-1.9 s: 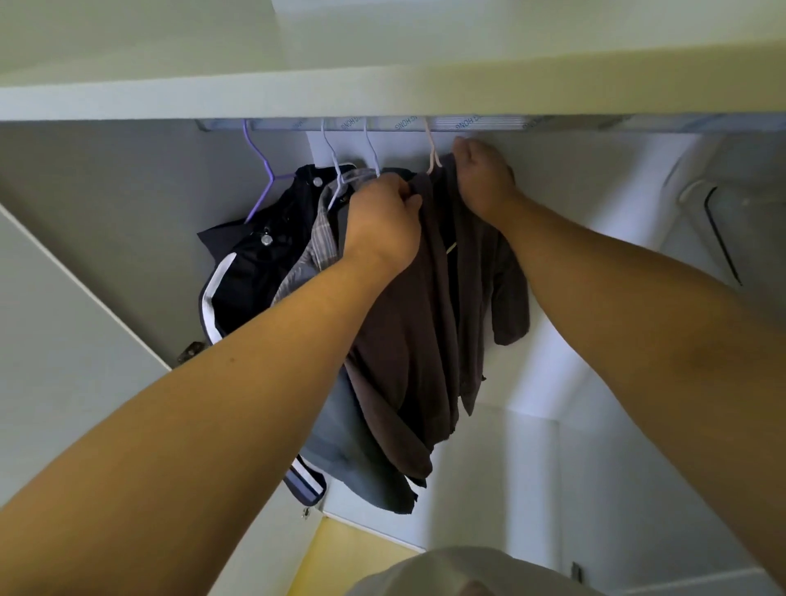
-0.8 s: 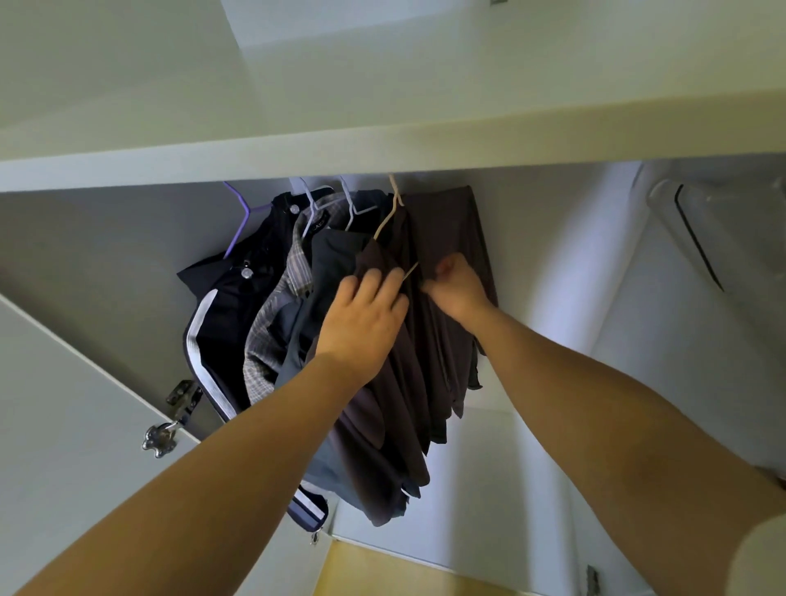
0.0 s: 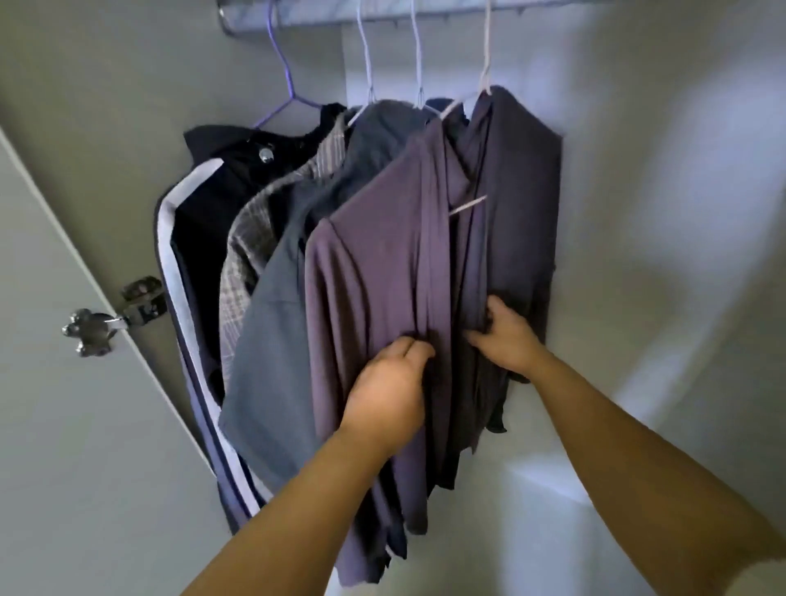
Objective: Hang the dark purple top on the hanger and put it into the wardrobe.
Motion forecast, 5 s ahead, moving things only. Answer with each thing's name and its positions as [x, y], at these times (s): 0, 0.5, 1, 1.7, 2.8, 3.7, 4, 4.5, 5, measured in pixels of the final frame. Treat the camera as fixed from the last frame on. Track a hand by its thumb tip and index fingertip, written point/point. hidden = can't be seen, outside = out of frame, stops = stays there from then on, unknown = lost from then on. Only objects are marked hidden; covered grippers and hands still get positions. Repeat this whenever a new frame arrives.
dark purple cardigan: [436, 289] [408, 321] [417, 319] [418, 322] [422, 334] [422, 334] [421, 334] [421, 328] [416, 330]
left hand: [412, 377]/[432, 349] [440, 413]/[416, 401] [446, 380]/[416, 366] [417, 382]/[420, 379] [436, 386]/[444, 387] [432, 380]/[442, 382] [438, 381]/[441, 381] [441, 383]/[443, 381] [420, 373]/[433, 377]
right hand: [465, 335]/[471, 311] [476, 376]/[491, 369] [473, 361]/[479, 349] [459, 362]/[464, 347] [447, 380]/[446, 381] [450, 380]/[449, 377] [444, 383]/[444, 373] stops

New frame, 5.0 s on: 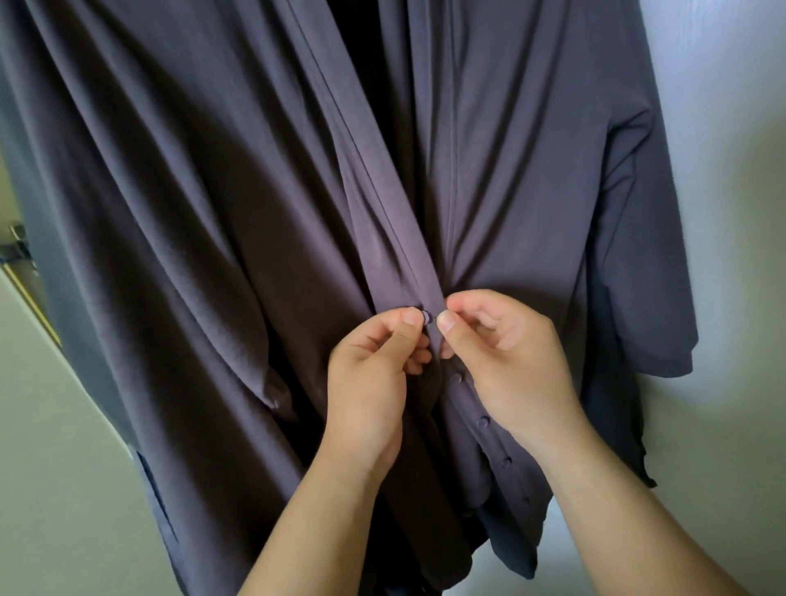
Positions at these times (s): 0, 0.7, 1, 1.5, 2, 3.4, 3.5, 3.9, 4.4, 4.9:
dark purple cardigan: [375, 227] [376, 242] [378, 253] [385, 271] [382, 271] [380, 275] [380, 281] [385, 280] [385, 285] [376, 286]
left hand: [409, 318]/[427, 318] [424, 389]/[401, 352] [412, 383]/[395, 358] [398, 382]/[409, 383] [402, 370]/[402, 366] [423, 385]/[419, 381] [426, 386]/[419, 382] [416, 383]/[420, 381] [410, 386]/[417, 381] [414, 379]/[405, 376]
right hand: [447, 316]/[440, 308] [447, 376]/[438, 358] [438, 370]/[433, 368] [444, 370]/[440, 370] [437, 371]/[434, 367] [422, 373]/[421, 373] [425, 372]/[417, 374] [436, 372]/[432, 375] [440, 380]/[431, 375] [433, 420]/[429, 416]

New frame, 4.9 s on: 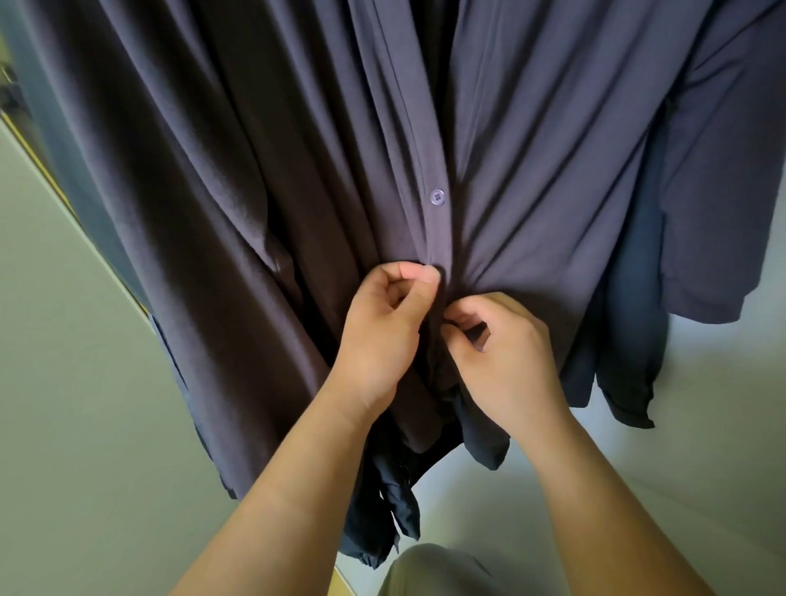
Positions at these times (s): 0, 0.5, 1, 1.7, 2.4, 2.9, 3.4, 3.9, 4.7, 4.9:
left hand: [436, 279]/[427, 276] [432, 327]/[428, 323] [432, 333]/[439, 327] [425, 335]/[432, 330] [421, 328]/[435, 336] [440, 336]/[438, 335] [449, 349]/[447, 334] [447, 341]/[445, 330] stops
right hand: [451, 325]/[447, 319] [469, 319]/[466, 324] [451, 327]/[448, 321] [458, 333]/[453, 321] [457, 338]/[449, 327] [442, 328]/[445, 326] [462, 325]/[448, 334] [466, 327]/[456, 329] [469, 327]/[463, 328] [469, 327]/[464, 326]

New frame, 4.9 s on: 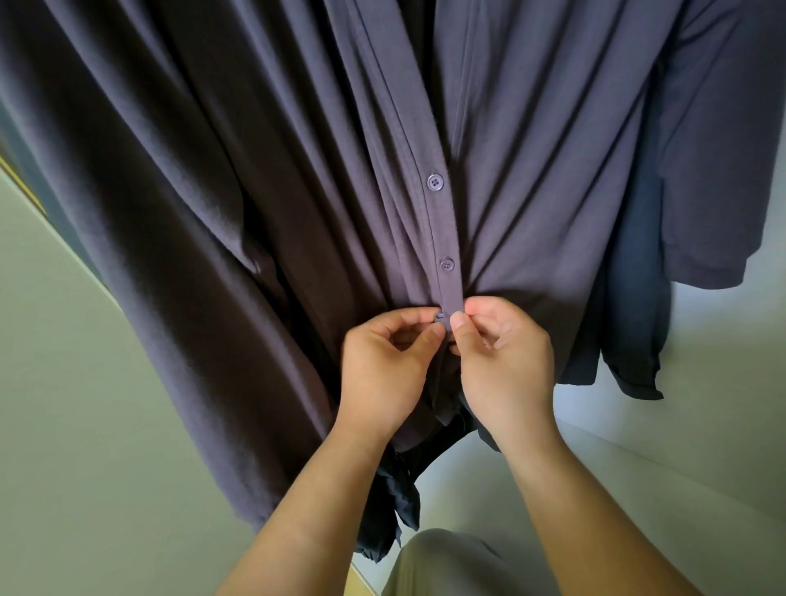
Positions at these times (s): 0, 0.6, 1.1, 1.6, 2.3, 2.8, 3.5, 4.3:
left hand: [438, 327]/[439, 315] [445, 328]/[444, 316] [438, 326]/[443, 318] [423, 315]/[424, 310] [440, 320]/[440, 324] [429, 313]/[437, 311] [430, 319]/[437, 324] [421, 323]/[423, 328]
right hand: [460, 311]/[455, 311] [454, 319]/[454, 308] [442, 316]/[439, 305] [461, 309]/[460, 292] [467, 311]/[461, 311] [456, 309]/[447, 300] [451, 320]/[441, 310] [431, 309]/[434, 308]

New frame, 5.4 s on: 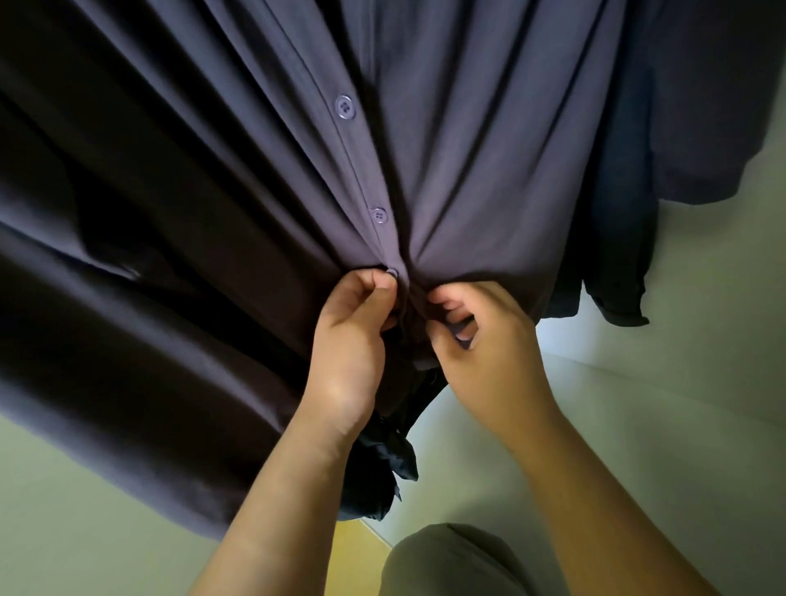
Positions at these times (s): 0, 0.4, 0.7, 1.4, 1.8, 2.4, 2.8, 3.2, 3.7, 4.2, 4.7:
dark purple cardigan: [338, 141] [340, 150] [337, 146] [320, 144] [320, 140] [320, 140] [325, 139] [318, 140] [324, 138] [328, 138] [319, 119]
left hand: [394, 282]/[396, 290] [405, 324]/[405, 308] [377, 330]/[384, 321] [381, 332]/[387, 331] [374, 335]/[389, 346] [385, 336]/[402, 343] [382, 335]/[407, 340] [400, 343]/[401, 341] [407, 340]/[404, 336] [402, 344]/[408, 340] [380, 309]/[391, 311]
right hand: [438, 323]/[432, 301] [445, 307]/[445, 307] [441, 314]/[439, 315] [415, 356]/[404, 353] [423, 338]/[410, 331] [414, 343]/[405, 330] [419, 336]/[409, 333] [413, 342]/[409, 324] [418, 331]/[414, 330] [427, 331]/[430, 340] [432, 315]/[435, 293]

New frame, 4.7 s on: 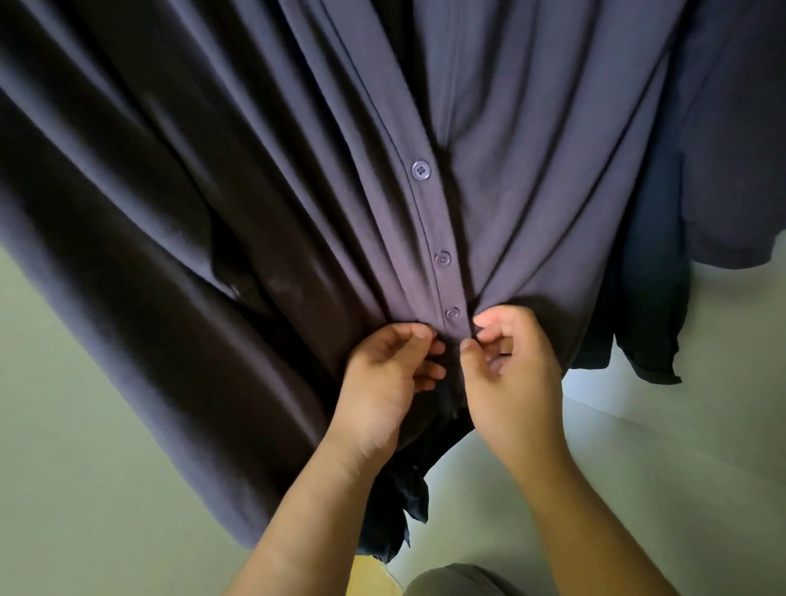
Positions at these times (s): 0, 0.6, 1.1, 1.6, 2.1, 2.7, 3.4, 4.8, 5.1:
dark purple cardigan: [387, 172] [315, 15] outside outside outside outside outside [331, 1] outside
left hand: [422, 334]/[433, 337] [358, 70]/[358, 50] unknown
right hand: [469, 344]/[475, 324] [435, 43]/[435, 6] unknown

